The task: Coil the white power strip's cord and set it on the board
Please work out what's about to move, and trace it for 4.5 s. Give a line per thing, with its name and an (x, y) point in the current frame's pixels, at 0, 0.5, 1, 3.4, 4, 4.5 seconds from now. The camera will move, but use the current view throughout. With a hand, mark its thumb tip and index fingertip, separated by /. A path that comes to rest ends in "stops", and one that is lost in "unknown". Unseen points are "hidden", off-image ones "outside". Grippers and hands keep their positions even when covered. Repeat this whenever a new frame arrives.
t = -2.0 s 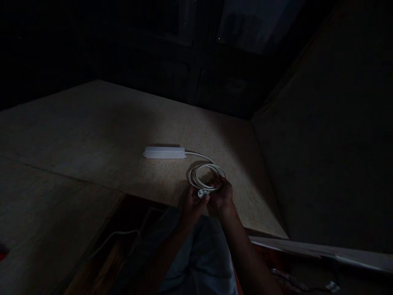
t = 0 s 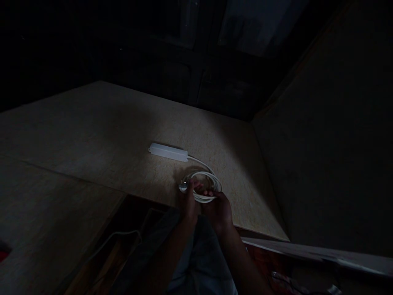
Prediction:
white power strip with cord: (169, 152) (170, 152) (170, 152) (208, 151) (241, 163) (257, 170)
left hand: (194, 178)/(197, 183) (192, 171)/(190, 181) (190, 173)/(184, 170) (210, 173)/(212, 167) (237, 182)/(241, 174) (253, 191)/(254, 180)
right hand: (213, 192)/(214, 192) (214, 193)/(210, 198) (189, 159)/(189, 146) unknown

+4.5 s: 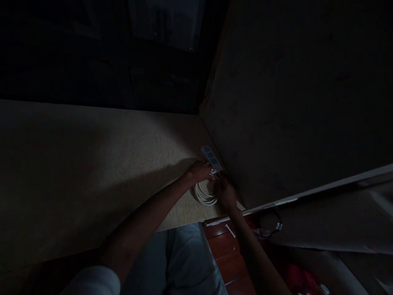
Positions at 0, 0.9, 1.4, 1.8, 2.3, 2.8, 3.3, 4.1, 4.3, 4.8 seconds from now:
left hand: (213, 180)/(212, 170) (142, 200)/(146, 194) (131, 207)/(136, 201) (130, 208)/(135, 202) (128, 208)/(134, 203) (128, 211)/(131, 207) (127, 217)/(129, 214) (131, 211)/(134, 208) stops
right hand: (218, 182)/(218, 173) (169, 213)/(165, 208) (163, 207)/(161, 207) (164, 207)/(161, 207) (164, 206)/(160, 208) (162, 208)/(158, 211) (161, 212)/(158, 216) (163, 209)/(160, 212) (164, 209)/(162, 211) (165, 209)/(163, 209)

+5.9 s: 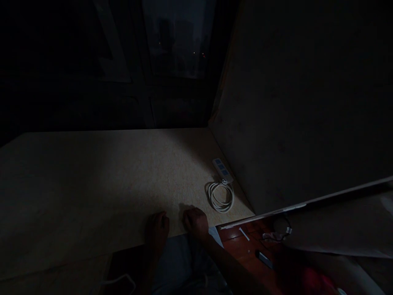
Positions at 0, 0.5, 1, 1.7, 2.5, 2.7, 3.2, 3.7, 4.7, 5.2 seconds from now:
white power strip with cord: (222, 170) (222, 170) (222, 170) (222, 170) (222, 170) (222, 170) (222, 170) (222, 170) (222, 169) (194, 171)
right hand: (186, 216)/(185, 218) (186, 218)/(184, 220) (186, 218)/(185, 220) (187, 217)/(184, 219) (187, 216)/(184, 219) (185, 217)/(184, 219) (184, 220)/(185, 222) (187, 220)/(186, 223) (222, 177)/(224, 175) (198, 189)/(201, 178)

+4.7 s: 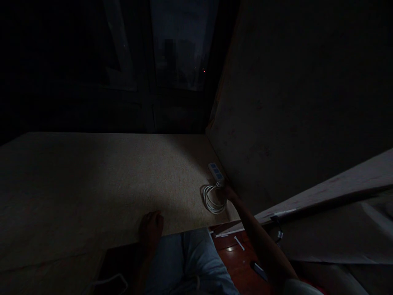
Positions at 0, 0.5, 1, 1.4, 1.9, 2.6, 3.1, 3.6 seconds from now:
white power strip with cord: (217, 173) (190, 174) (149, 180) (150, 180) (150, 180) (147, 182) stops
left hand: (158, 215)/(160, 212) (159, 216)/(162, 213) (154, 215)/(147, 204) (152, 213)/(145, 202) (153, 215)/(151, 213) (176, 209)/(176, 209) (109, 210)/(113, 208) (89, 218)/(90, 217)
right hand: (216, 180)/(218, 179) (193, 191)/(196, 181) (158, 194)/(157, 184) (177, 208)/(175, 205) (178, 222)/(174, 214) (178, 217)/(174, 209) (222, 187)/(218, 189) (234, 183)/(233, 190)

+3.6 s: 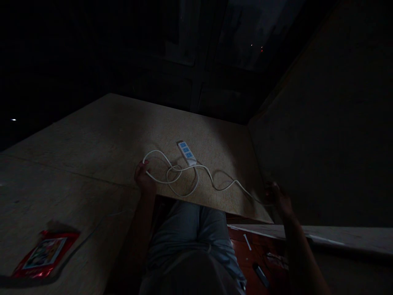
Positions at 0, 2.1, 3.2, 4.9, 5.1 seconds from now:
left hand: (144, 164)/(144, 164) (160, 164)/(163, 163) (196, 181)/(198, 169) (168, 175)/(176, 175) (164, 175)/(171, 174)
right hand: (272, 183)/(266, 190) (237, 192)/(234, 188) (236, 182)/(228, 180) (240, 160)/(241, 162) (241, 170)/(245, 171)

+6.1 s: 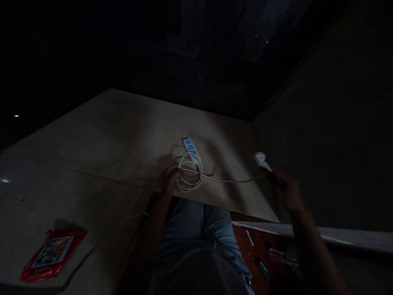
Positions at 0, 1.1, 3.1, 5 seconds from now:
white power strip with cord: (192, 151) (191, 150) hidden (263, 208)
left hand: (181, 169)/(179, 167) (187, 177)/(184, 171) unknown
right hand: (268, 177)/(260, 168) (199, 166)/(193, 165) unknown

